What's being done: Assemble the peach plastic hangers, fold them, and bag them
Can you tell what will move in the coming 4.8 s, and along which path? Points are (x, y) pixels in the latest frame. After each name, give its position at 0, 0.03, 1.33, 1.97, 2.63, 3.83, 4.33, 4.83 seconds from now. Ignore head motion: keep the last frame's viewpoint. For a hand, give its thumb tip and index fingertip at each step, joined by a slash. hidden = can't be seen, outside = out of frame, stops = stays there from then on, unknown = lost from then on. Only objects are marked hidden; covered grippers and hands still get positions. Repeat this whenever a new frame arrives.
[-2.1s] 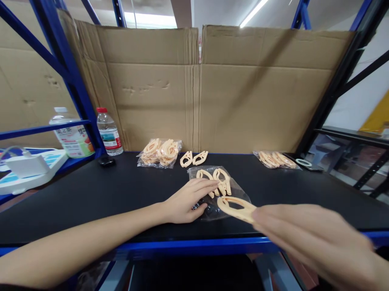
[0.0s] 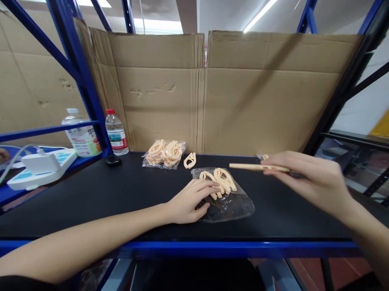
folded peach plastic hanger: (258, 167) (262, 175) hidden hidden hidden hidden hidden hidden
folded peach plastic hanger: (190, 161) (190, 161) (190, 161) (190, 161) (195, 162) (229, 201) hidden hidden
left hand: (206, 204)/(223, 191) (206, 204)/(223, 191) (203, 205)/(221, 179) (202, 186)/(201, 181) (201, 187)/(202, 184) (203, 194)/(217, 186) (201, 194)/(217, 193) (197, 214)/(210, 204)
right hand: (269, 173)/(262, 170) (273, 182)/(266, 177) (206, 196)/(201, 189) (212, 153)/(203, 153) (207, 163)/(198, 159) (248, 217)/(238, 216) (229, 186)/(225, 186) (254, 197)/(246, 197)

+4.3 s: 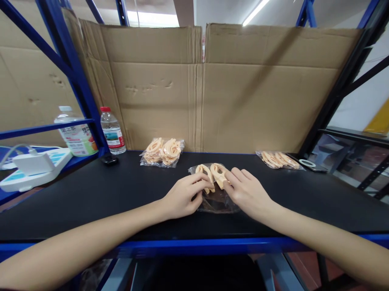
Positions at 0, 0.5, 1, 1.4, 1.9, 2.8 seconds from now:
clear plastic bag of peach hangers: (216, 188) (219, 188) (222, 193) (217, 203) (212, 216) (179, 182)
left hand: (200, 193)/(217, 191) (196, 213)/(210, 202) (196, 197)/(198, 200) (188, 210)/(199, 217) (187, 254)/(202, 229) (150, 173)/(154, 174)
right hand: (228, 183)/(224, 184) (253, 194)/(246, 194) (251, 196)/(255, 200) (250, 203)/(246, 207) (252, 234)/(236, 215) (206, 157)/(206, 164)

